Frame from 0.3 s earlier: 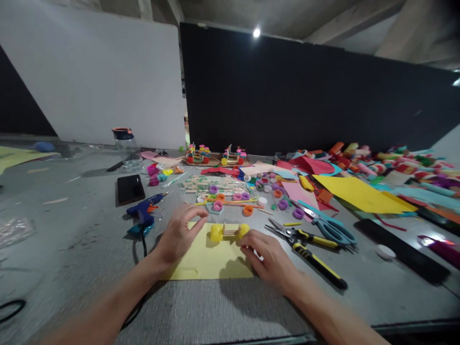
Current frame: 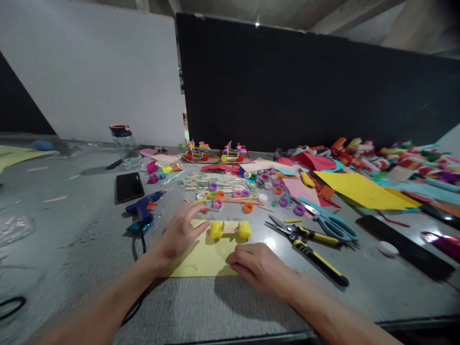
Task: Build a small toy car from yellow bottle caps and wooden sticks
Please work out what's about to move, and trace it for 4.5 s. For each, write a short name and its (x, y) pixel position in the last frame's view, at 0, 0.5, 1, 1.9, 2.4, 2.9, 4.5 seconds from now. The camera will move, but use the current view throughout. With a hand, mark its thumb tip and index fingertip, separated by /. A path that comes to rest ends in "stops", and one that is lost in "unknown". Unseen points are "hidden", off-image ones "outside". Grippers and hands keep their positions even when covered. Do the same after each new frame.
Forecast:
teal paper strip: hidden hidden hidden hidden hidden (276, 254) (344, 211)
left hand: (206, 220)/(210, 213) (204, 232)/(216, 218) (213, 235)/(217, 224) (206, 213)/(206, 206) (203, 212)/(205, 205) (226, 240)/(233, 226) (207, 220)/(213, 209)
right hand: (231, 265)/(233, 273) (231, 266)/(233, 273) (238, 257)/(240, 264) unknown

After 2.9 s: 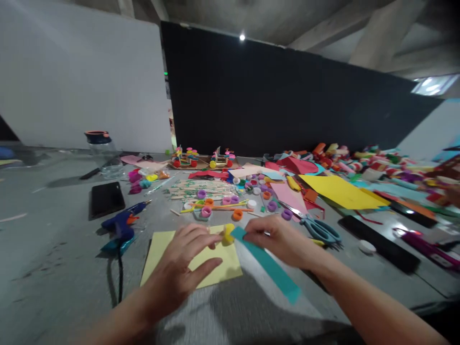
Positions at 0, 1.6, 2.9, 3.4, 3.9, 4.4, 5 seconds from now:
teal paper strip: (266, 264) (326, 213) stops
pink paper sheet: hidden hidden (223, 258) (237, 305) (235, 314) (233, 309) (233, 302)
left hand: (215, 254)/(221, 239) (194, 234)/(200, 222) (195, 254)/(205, 240) outside outside outside outside

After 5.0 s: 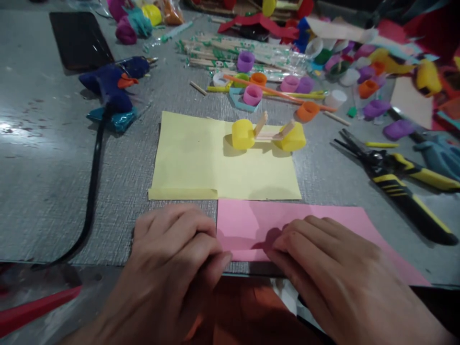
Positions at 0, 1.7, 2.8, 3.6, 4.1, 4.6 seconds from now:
left hand: (220, 252)/(223, 261) (236, 314)/(249, 282) (240, 297)/(258, 269) unknown
right hand: (279, 250)/(275, 260) (277, 248)/(276, 265) (286, 249)/(281, 258) (294, 260)/(283, 256) (305, 255)/(299, 261) (316, 244)/(311, 262)

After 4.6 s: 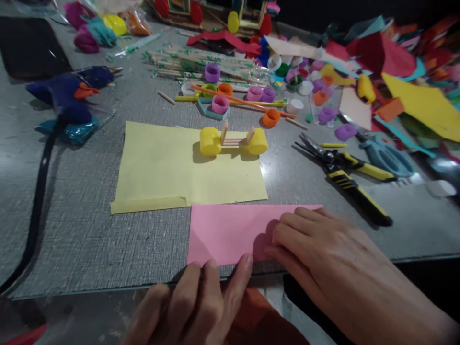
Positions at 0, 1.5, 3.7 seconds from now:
pink paper sheet: (259, 231) (272, 232) hidden
left hand: (218, 288)/(246, 263) (182, 292)/(194, 271) unknown
right hand: (281, 242)/(279, 259) (233, 299)/(229, 257) (371, 153)/(377, 150)

